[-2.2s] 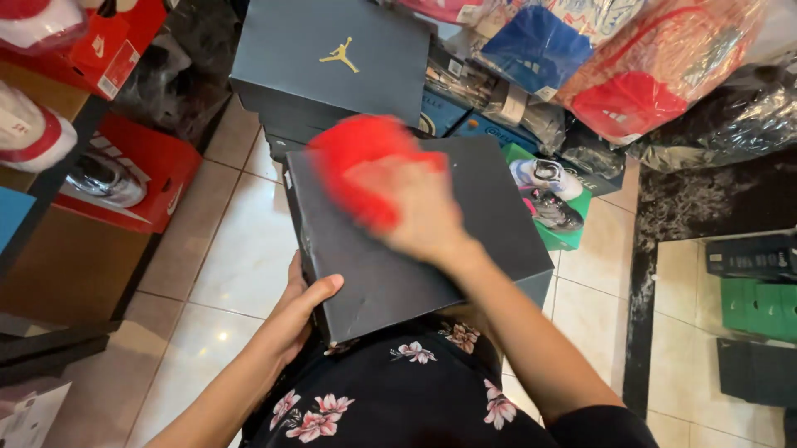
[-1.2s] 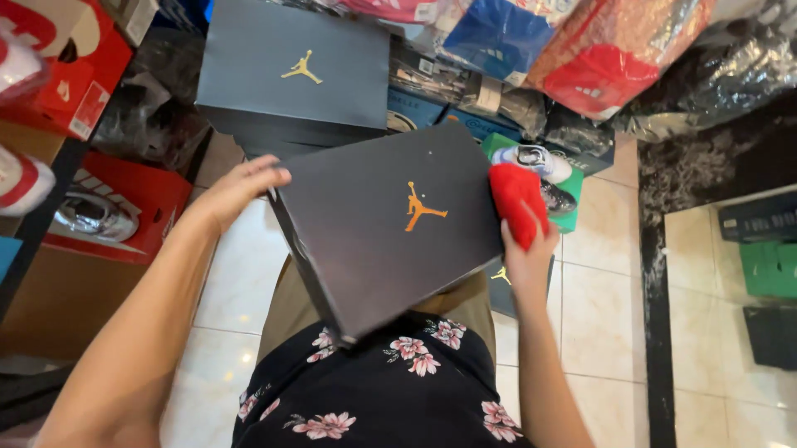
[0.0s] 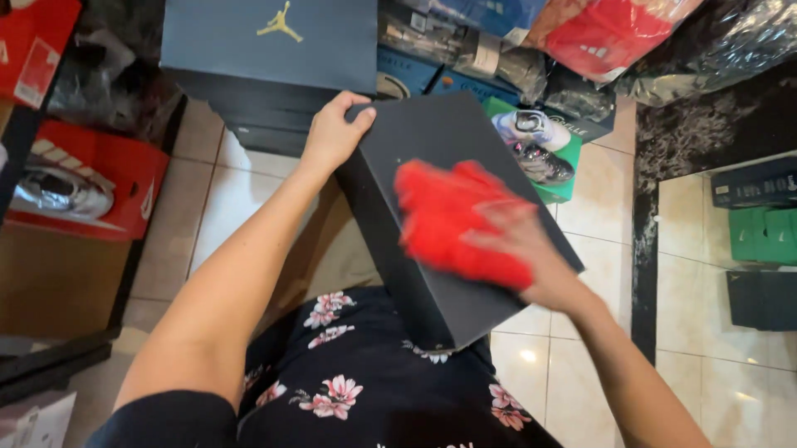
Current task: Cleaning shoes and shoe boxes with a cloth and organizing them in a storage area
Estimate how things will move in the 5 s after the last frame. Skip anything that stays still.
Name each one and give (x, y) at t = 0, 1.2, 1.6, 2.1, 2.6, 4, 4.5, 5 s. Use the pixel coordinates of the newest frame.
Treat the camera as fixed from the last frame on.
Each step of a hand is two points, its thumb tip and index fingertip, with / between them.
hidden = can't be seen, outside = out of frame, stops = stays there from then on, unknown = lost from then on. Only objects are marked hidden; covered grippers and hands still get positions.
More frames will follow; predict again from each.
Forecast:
red cloth: (458, 224) (463, 168) (309, 150) (453, 166) (474, 263) (557, 311) (632, 368) (590, 357)
black Jordan shoe box: (455, 218) (432, 278) (415, 281) (386, 263) (384, 277) (498, 241) (675, 225) (588, 237)
left hand: (375, 115)/(370, 105) (467, 290)/(482, 227) (418, 376)/(449, 297) (350, 352)/(359, 265) (299, 344)/(299, 299) (348, 246)/(316, 231) (577, 242)/(537, 228) (510, 266)/(474, 251)
right hand: (488, 262)/(468, 232) (475, 178)/(487, 185) (329, 153)/(337, 166) (419, 225)/(425, 182) (452, 328)/(443, 266) (555, 297)/(533, 295) (655, 332)/(631, 323) (594, 353)/(591, 340)

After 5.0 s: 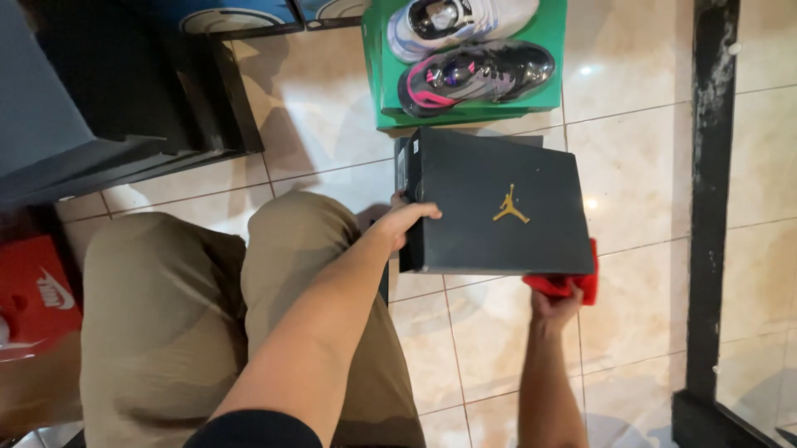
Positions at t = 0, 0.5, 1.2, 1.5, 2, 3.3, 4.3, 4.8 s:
red cloth: (570, 283) (515, 274) (473, 323) (435, 188) outside (54, 400) outside (106, 210)
black Jordan shoe box: (496, 205) (489, 201) (516, 144) stops
black Jordan shoe box: (50, 106) (50, 106) (50, 106) (50, 106) (49, 3) (266, 214) (278, 221) (268, 214)
left hand: (441, 215)/(403, 193) (424, 225)/(405, 214) (343, 236)/(356, 190) outside outside outside outside/(32, 388) outside
right hand: (574, 281)/(575, 257) (520, 267)/(519, 255) (481, 310)/(485, 308) (456, 198)/(465, 180) outside (100, 436)/(65, 392) outside/(6, 215) (148, 286)/(102, 239)

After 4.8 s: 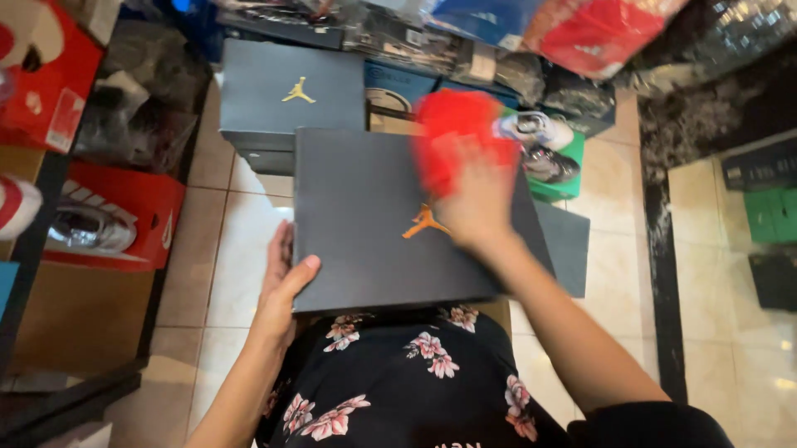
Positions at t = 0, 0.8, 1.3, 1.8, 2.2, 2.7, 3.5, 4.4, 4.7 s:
red cloth: (461, 137) (316, 210) (555, 219) (697, 321) (744, 366) (699, 343) (717, 380) (547, 172) (426, 117)
black Jordan shoe box: (411, 221) (411, 221) (393, 228) (586, 243) (648, 285) (610, 279) (604, 264) (587, 249) (587, 249)
black Jordan shoe box: (294, 91) (294, 91) (294, 91) (294, 91) (294, 91) (294, 91) (294, 91) (294, 91) (335, 100)
left hand: (317, 258)/(282, 222) (295, 257)/(297, 243) (286, 253)/(281, 259) (544, 272)/(489, 213) (609, 278)/(555, 256) (568, 266)/(533, 262) (550, 278)/(512, 259) (253, 133)/(214, 130) (290, 143)/(271, 149)
right hand: (428, 194)/(440, 153) (332, 271)/(318, 223) (551, 217)/(543, 217) (693, 332)/(671, 311) (734, 360)/(711, 337) (694, 342)/(675, 329) (716, 366)/(727, 380) (549, 161)/(555, 166) (423, 114)/(431, 123)

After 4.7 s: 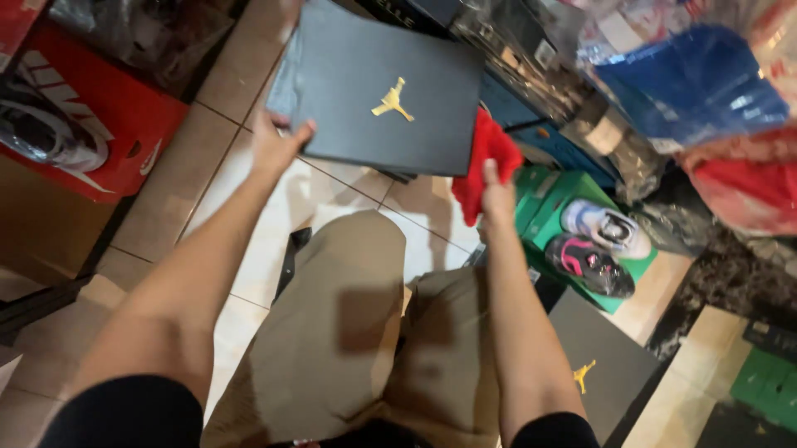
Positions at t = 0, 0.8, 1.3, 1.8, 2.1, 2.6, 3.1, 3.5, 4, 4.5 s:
red cloth: (488, 162) (619, 289) outside (391, 412) (568, 335) (501, 334) outside outside outside outside
black Jordan shoe box: (389, 100) (438, 249) outside outside outside outside outside outside outside outside
left hand: (311, 123)/(283, 118) (285, 286)/(300, 210) outside outside/(330, 379) outside/(319, 396) outside/(297, 403) outside/(330, 407) outside/(332, 426) outside/(315, 427) outside/(300, 406)
right hand: (488, 160)/(490, 168) (637, 295)/(647, 269) outside outside/(406, 424) (537, 347)/(561, 337) (508, 387)/(515, 353) outside outside outside outside

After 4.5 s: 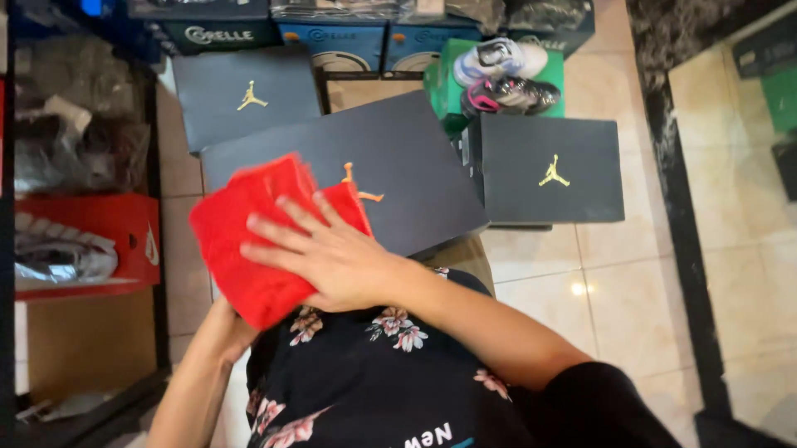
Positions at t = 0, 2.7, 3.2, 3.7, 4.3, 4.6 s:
red cloth: (271, 236) (706, 268) (328, 243) (329, 207) (326, 248) (328, 248)
black Jordan shoe box: (349, 187) (583, 169) stops
plastic-wrapped black, red and white sneaker: hidden outside (291, 284) (284, 250) (315, 284) (310, 282)
left hand: (248, 255)/(257, 246) outside (315, 327)/(250, 284) (243, 277)/(272, 268) (325, 342)/(268, 284) (323, 337)/(267, 285)
right hand: (313, 283)/(261, 235) (782, 238)/(762, 149) (361, 284)/(331, 248) (336, 264)/(322, 228) (347, 285)/(310, 252) (375, 283)/(345, 249)

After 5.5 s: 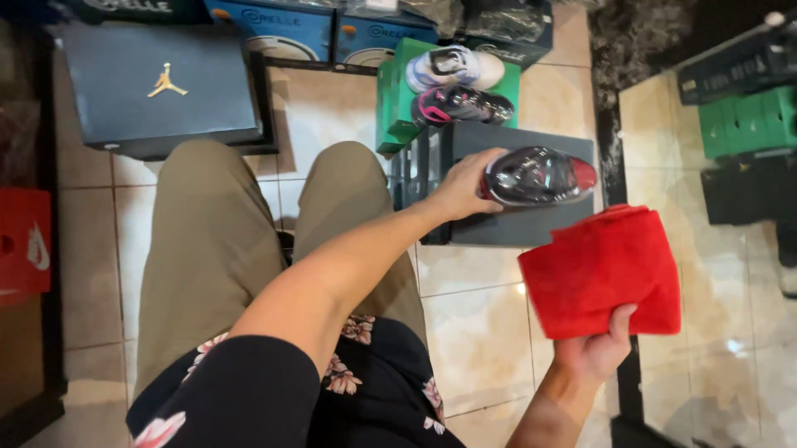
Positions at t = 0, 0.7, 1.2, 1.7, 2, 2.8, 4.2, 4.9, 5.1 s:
red cloth: (604, 274) (339, 88) (300, 87) (298, 85) (298, 77) (146, 233) (243, 131) (463, 93) (498, 77)
black Jordan shoe box: (164, 85) (164, 85) (194, 84) (212, 95) (183, 73) (260, 171) (259, 181) (272, 185) (339, 156)
plastic-wrapped black, red and white sneaker: (538, 178) (524, 148) stops
left hand: (496, 212)/(508, 156) (179, 134)/(146, 113) (141, 118)/(119, 128) (150, 121)/(149, 142) (98, 102)/(84, 111) (169, 317)/(161, 269) (180, 308)/(166, 268) (154, 286)/(151, 255) (154, 283)/(171, 245)
right hand: (631, 306)/(621, 280) (346, 98)/(359, 90) (295, 76)/(307, 76) (280, 88)/(295, 86) (283, 77)/(297, 78) (206, 271)/(128, 245) (305, 186)/(234, 150) (468, 102)/(486, 71) (520, 104)/(522, 91)

